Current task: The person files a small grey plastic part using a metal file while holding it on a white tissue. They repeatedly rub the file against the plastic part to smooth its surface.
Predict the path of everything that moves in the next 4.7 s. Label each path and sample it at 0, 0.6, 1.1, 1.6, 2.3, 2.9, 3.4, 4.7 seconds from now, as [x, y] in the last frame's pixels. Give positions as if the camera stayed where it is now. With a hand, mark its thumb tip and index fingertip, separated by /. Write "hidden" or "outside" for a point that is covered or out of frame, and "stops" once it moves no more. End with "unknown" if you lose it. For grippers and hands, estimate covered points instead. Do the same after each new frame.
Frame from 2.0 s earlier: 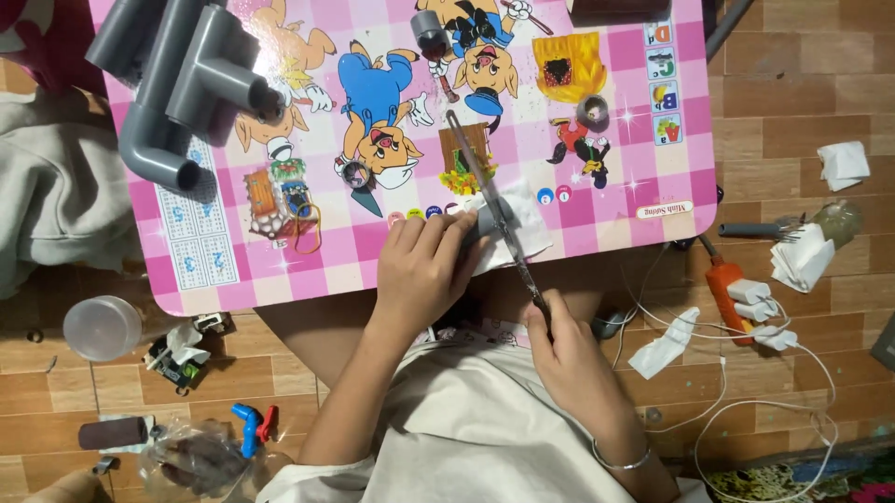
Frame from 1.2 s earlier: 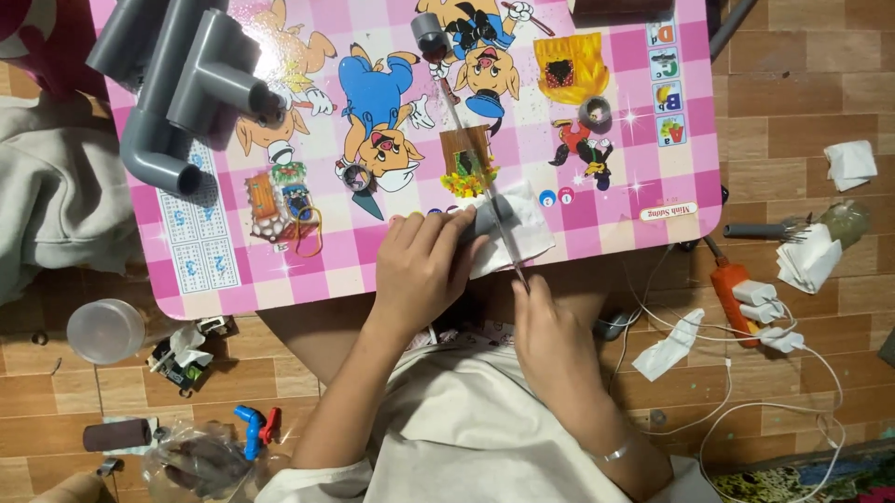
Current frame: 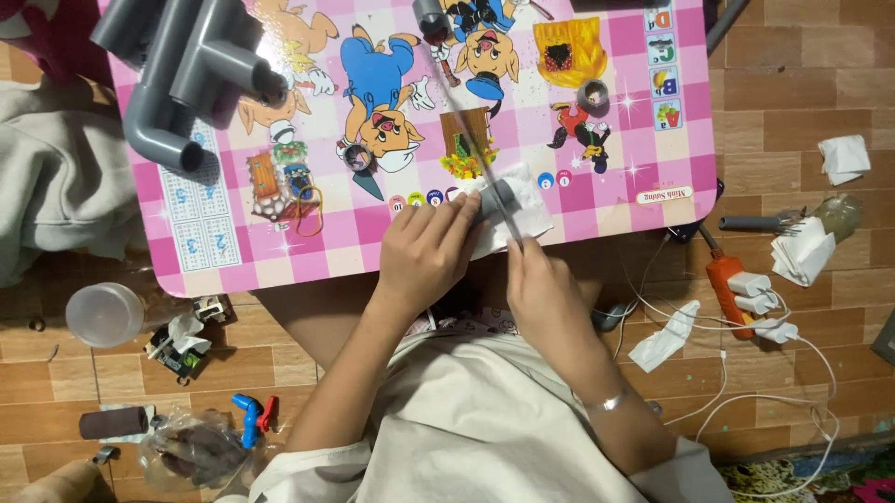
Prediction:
long metal file with black handle: [484, 168] [476, 150] [491, 191] [529, 139] [529, 139] [529, 139] [508, 150] [495, 152]
black smartphone: [694, 224] [694, 224] [694, 224] [694, 224] [690, 197] [705, 213] stops
left hand: [478, 215]/[474, 195] [477, 213]/[472, 195] [471, 210]/[469, 192] [462, 212]/[466, 188] [465, 213]/[468, 192] [477, 205]/[477, 176] [475, 211]/[476, 181] [484, 204]/[481, 185]
right hand: [515, 251]/[511, 259] [506, 235]/[511, 245] [525, 244]/[527, 238] [649, 197]/[660, 175] [668, 199]/[698, 210] [559, 263]/[610, 202] [556, 259]/[557, 242] [520, 251]/[533, 245]

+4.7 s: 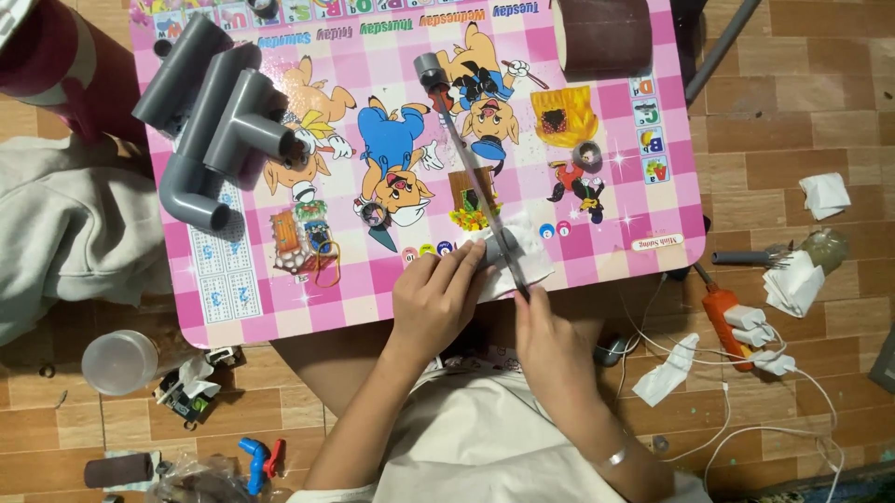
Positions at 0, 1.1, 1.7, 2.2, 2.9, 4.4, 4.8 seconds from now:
long metal file with black handle: [491, 217] [480, 205] [493, 219] [486, 207] [502, 246] [502, 238] [482, 200]
right hand: [518, 301]/[530, 294] [509, 273]/[520, 273] [519, 302]/[535, 292] [511, 288]/[526, 286] [524, 323]/[542, 312] [521, 308]/[533, 300] [507, 272]/[520, 272]

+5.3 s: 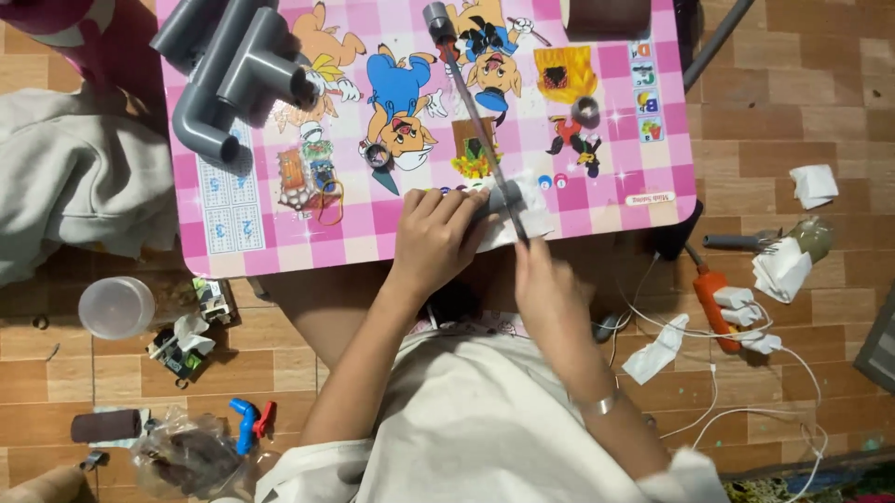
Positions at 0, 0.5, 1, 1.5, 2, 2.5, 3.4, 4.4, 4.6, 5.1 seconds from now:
long metal file with black handle: [496, 170] [501, 174] [503, 180] [504, 177] [509, 188] [512, 201] [521, 223] [520, 222] [498, 159] [499, 157]
right hand: [517, 247]/[528, 247] [518, 254]/[530, 253] [521, 262]/[529, 265] [521, 260]/[531, 258] [528, 272]/[533, 272] [525, 279]/[539, 283] [533, 296]/[545, 296] [533, 293]/[542, 294] [521, 245]/[532, 246] [520, 235]/[532, 240]

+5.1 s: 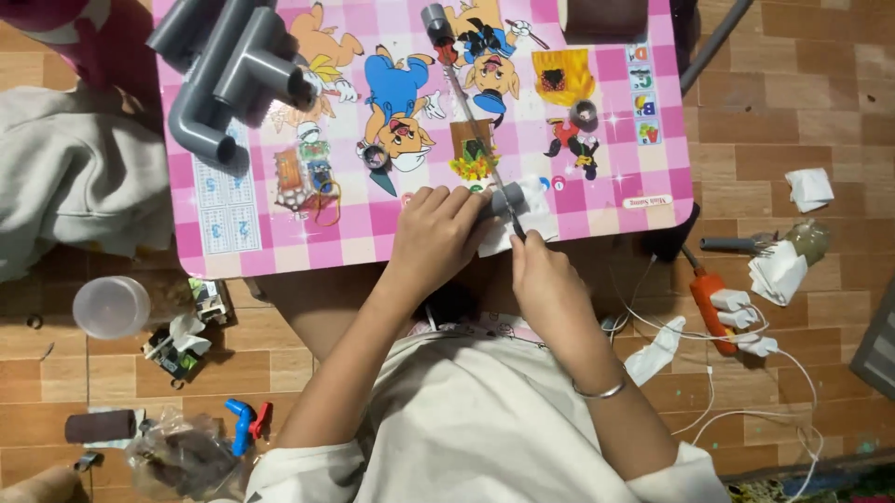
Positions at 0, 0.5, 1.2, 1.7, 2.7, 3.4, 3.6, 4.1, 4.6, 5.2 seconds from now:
long metal file with black handle: [492, 168] [490, 166] [506, 207] [495, 191] [484, 163] [509, 229] [489, 179] [498, 182] [479, 197] [419, 261]
short grey plastic pipe: [480, 207] [477, 207] [479, 206] [478, 216] [474, 206] [476, 213] [475, 212] [477, 232] [485, 236] [484, 246]
left hand: [490, 217]/[487, 195] [489, 218]/[486, 198] [490, 217]/[487, 195] [490, 220]/[488, 200] [487, 218]/[485, 200] [488, 221]/[487, 201] [488, 223]/[486, 203] [420, 220]/[428, 177] [395, 204]/[420, 237] [435, 219]/[443, 221]
right hand: [514, 244]/[526, 249] [513, 246]/[524, 253] [528, 287]/[536, 288] [525, 271]/[535, 272] [508, 248]/[520, 253] [525, 299]/[538, 295] [516, 263]/[527, 267] [520, 266]/[519, 266] [514, 285]/[527, 277] [495, 308]/[522, 297]

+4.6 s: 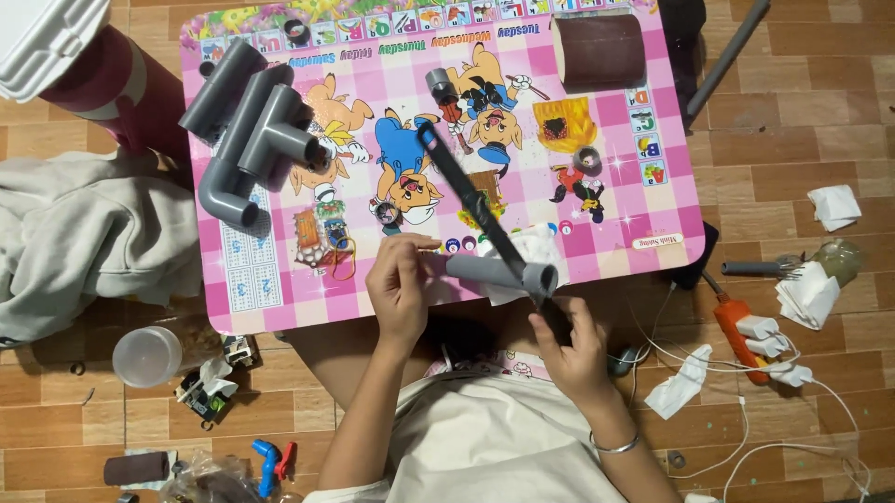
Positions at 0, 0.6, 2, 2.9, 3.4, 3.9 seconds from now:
long metal file with black handle: [494, 232] [437, 297] [510, 237] [524, 294] [514, 265] [502, 233]
left hand: [410, 247]/[436, 275] [449, 258]/[457, 259] [511, 281]/[505, 256] [503, 277]/[495, 253] [503, 277]/[497, 256] [506, 277]/[498, 259]
right hand: [531, 316]/[544, 308] [512, 341]/[537, 330] [531, 326]/[535, 318] [547, 379]/[554, 371] [537, 341]/[545, 337] [526, 316]/[535, 313]

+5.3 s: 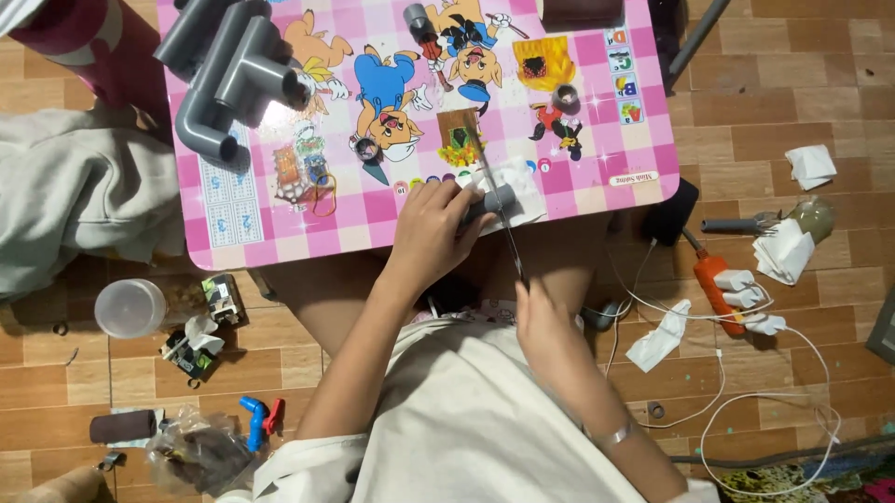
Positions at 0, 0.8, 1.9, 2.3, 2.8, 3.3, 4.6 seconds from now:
long metal file with black handle: [502, 217] [509, 231] [512, 232] [507, 227] [488, 188] [498, 205] [486, 184]
right hand: [518, 286]/[526, 280] [535, 299]/[538, 319] [523, 296]/[534, 296] [521, 293]/[533, 291] [513, 262]/[522, 263] [516, 275]/[523, 278] [510, 263]/[519, 256]

